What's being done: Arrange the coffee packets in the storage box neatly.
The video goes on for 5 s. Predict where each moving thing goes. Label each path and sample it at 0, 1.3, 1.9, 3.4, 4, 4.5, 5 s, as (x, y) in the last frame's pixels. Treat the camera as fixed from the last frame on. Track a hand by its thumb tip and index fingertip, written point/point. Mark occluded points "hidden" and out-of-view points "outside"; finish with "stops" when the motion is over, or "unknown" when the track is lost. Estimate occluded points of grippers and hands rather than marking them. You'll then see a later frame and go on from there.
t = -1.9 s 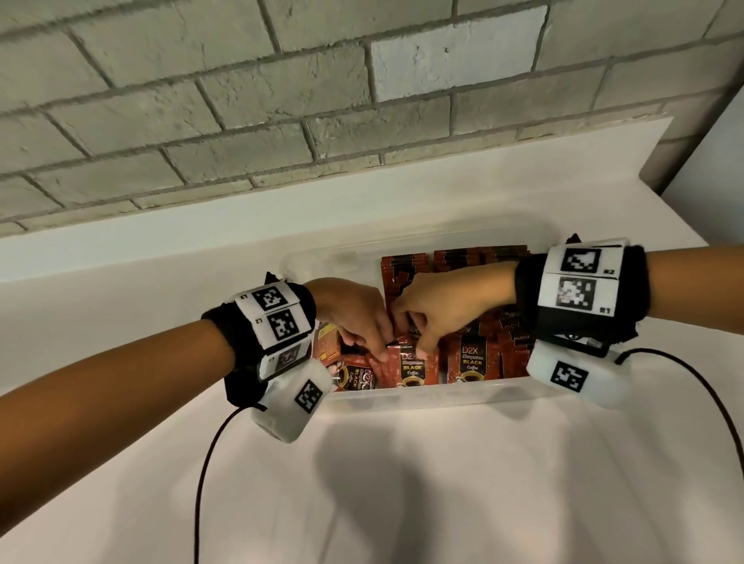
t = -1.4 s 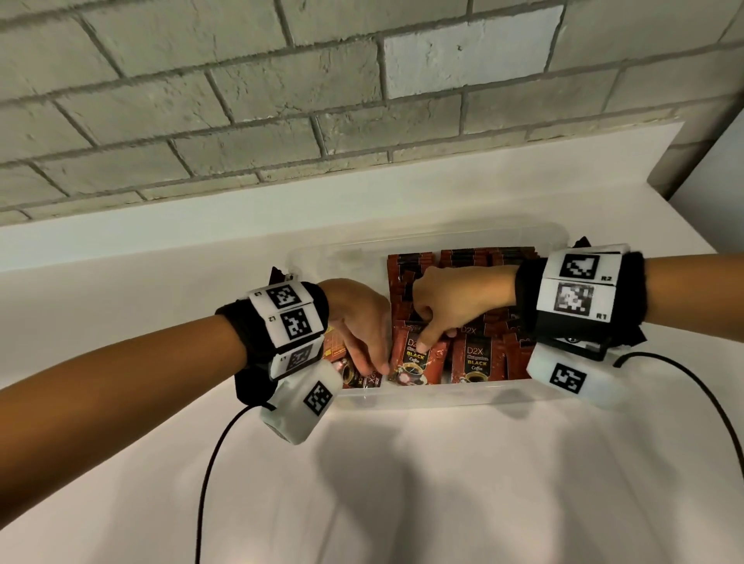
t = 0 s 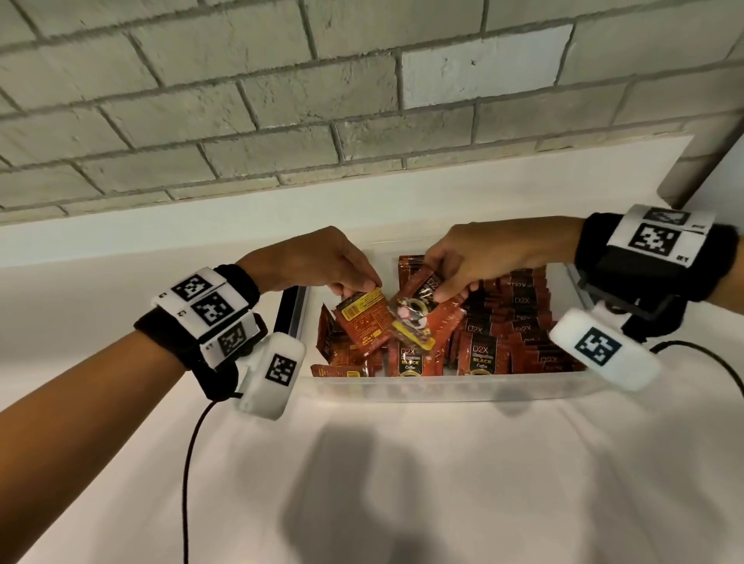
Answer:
red and black coffee packet: (365, 320) (450, 357) (456, 358) hidden hidden hidden hidden
red and black coffee packet: (424, 305) (489, 355) (493, 360) (482, 361) (482, 361) hidden hidden
red and black coffee packet: hidden hidden hidden (436, 280) (454, 302) (491, 362) (477, 356)
left hand: (371, 286)/(379, 285) (446, 352)/(448, 341) (456, 354)/(467, 337) (406, 273)/(422, 259) (437, 303)/(434, 307) (485, 338)/(479, 336) (390, 337)/(390, 333)
right hand: (434, 299)/(426, 294) (486, 332)/(479, 333) (487, 352)/(481, 344) (467, 274)/(451, 274) (476, 316)/(459, 293) (509, 346)/(511, 344) (482, 302)/(470, 298)

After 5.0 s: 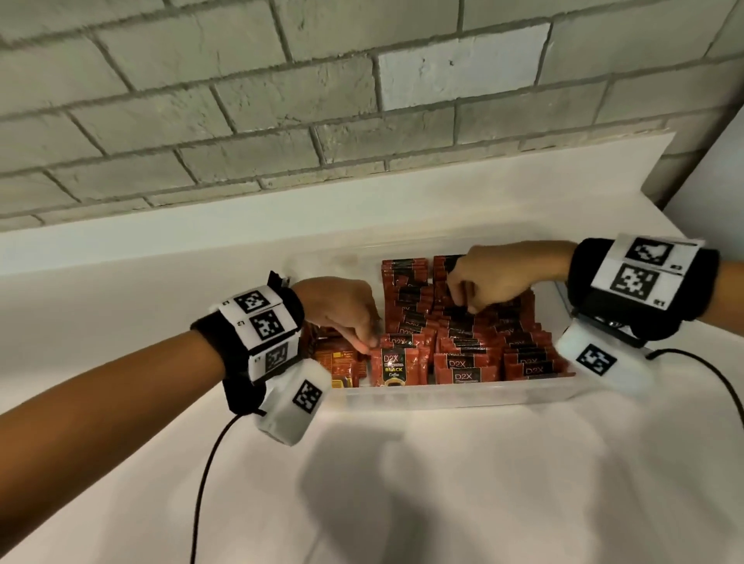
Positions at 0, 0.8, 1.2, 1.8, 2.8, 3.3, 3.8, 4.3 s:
red and black coffee packet: hidden (356, 322) (336, 284) (395, 291) (396, 345) hidden hidden hidden
bunch of red coffee packets: hidden hidden (339, 333) (339, 333) (339, 333) (339, 333) (346, 361) (333, 280)
left hand: (373, 344)/(375, 339) (337, 342)/(336, 319) (326, 267)/(330, 261) (358, 302)/(371, 293) (362, 316)/(368, 304) (365, 325)/(381, 323) (333, 382)/(347, 354) (337, 276)/(356, 265)
right hand: (465, 306)/(455, 302) (366, 345)/(360, 306) (346, 268)/(359, 270) (399, 270)/(398, 271) (403, 350)/(416, 343) (420, 292)/(408, 301) (395, 287)/(384, 292) (357, 287)/(364, 278)

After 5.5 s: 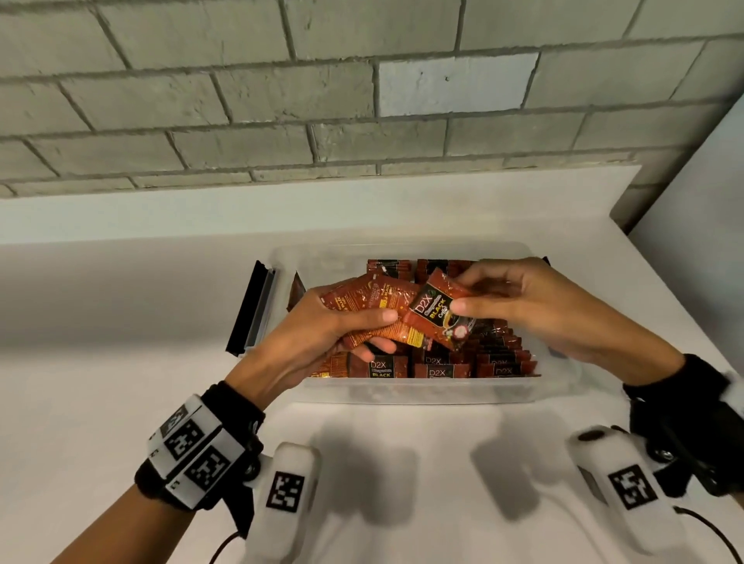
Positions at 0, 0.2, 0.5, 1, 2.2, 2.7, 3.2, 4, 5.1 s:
bunch of red coffee packets: (395, 309) (414, 293) (425, 310) (434, 280) (445, 297) (443, 282) (412, 267) (373, 317) (375, 359)
left hand: (396, 315)/(396, 304) (390, 289)/(388, 274) (406, 326)/(422, 297) (375, 269)/(384, 277) (389, 305)/(415, 255) (403, 288)/(398, 240) (390, 241)/(411, 205) (384, 298)/(367, 288) (351, 337)/(368, 337)
right hand: (454, 308)/(445, 297) (457, 296)/(446, 285) (460, 278)/(441, 263) (467, 277)/(473, 249) (464, 279)/(453, 268) (433, 289)/(434, 259) (434, 241)/(412, 228) (367, 323)/(362, 288) (377, 371)/(380, 350)

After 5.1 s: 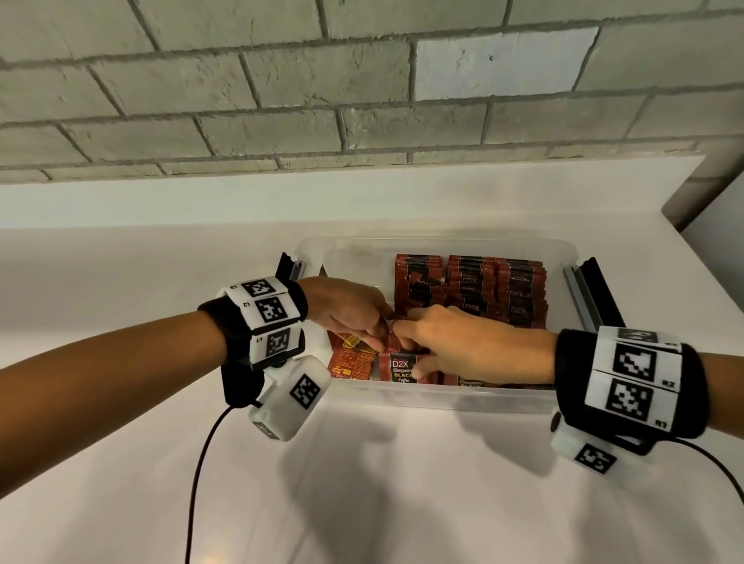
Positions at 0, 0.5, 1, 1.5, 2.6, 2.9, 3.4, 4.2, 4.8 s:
small stack of red coffee packets: (352, 361) (352, 361) (352, 361) (341, 358) (401, 269) (411, 260) (399, 233) (415, 260) (470, 358)
red and black coffee packet: hidden hidden hidden hidden hidden (431, 296) (450, 273) (496, 246) (565, 359)
left hand: (378, 335)/(395, 335) (385, 315)/(393, 302) (369, 309)/(378, 298) (354, 365)/(364, 343) (389, 278)/(409, 268) (413, 296)/(419, 277) (408, 271)/(375, 191) (396, 247)/(384, 244) (470, 350)/(470, 331)
right hand: (405, 373)/(409, 352) (455, 278)/(462, 287) (443, 270)/(436, 275) (456, 262)/(452, 266) (451, 263)/(436, 278) (443, 294)/(430, 283) (467, 285)/(459, 254) (507, 238)/(489, 223) (539, 343)/(524, 348)

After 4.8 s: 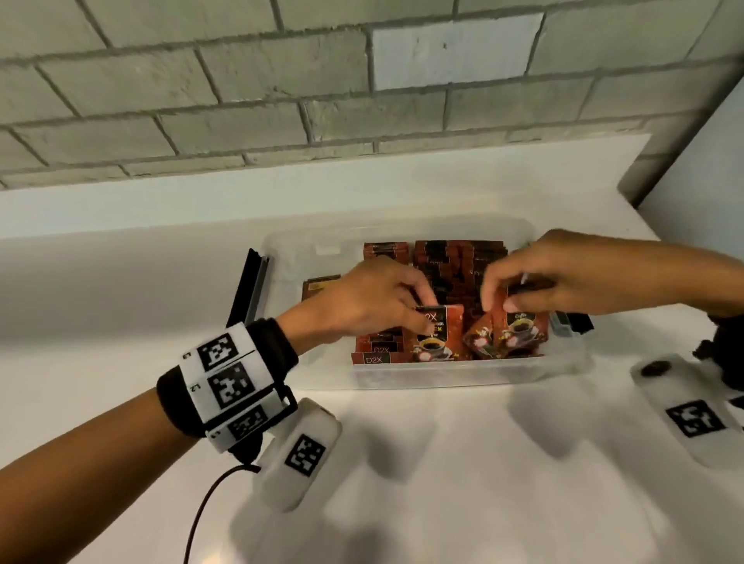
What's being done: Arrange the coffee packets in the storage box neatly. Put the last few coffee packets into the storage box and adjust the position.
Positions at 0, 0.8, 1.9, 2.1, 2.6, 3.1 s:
small stack of red coffee packets: (435, 333) (443, 347) stops
red and black coffee packet: (521, 326) (520, 298) (616, 250) (616, 253) (598, 261) (483, 322)
red and black coffee packet: (486, 335) (501, 350) (518, 346) (514, 346) (506, 346) hidden
left hand: (436, 326)/(435, 308) (434, 349)/(434, 348) (506, 348)/(523, 350) (524, 353)/(515, 359) (509, 342)/(514, 334) (443, 292)/(440, 294)
right hand: (498, 313)/(483, 318) (502, 288)/(490, 278) (605, 225)/(600, 206) (600, 227)/(597, 207) (589, 238)/(583, 222) (490, 311)/(461, 294)

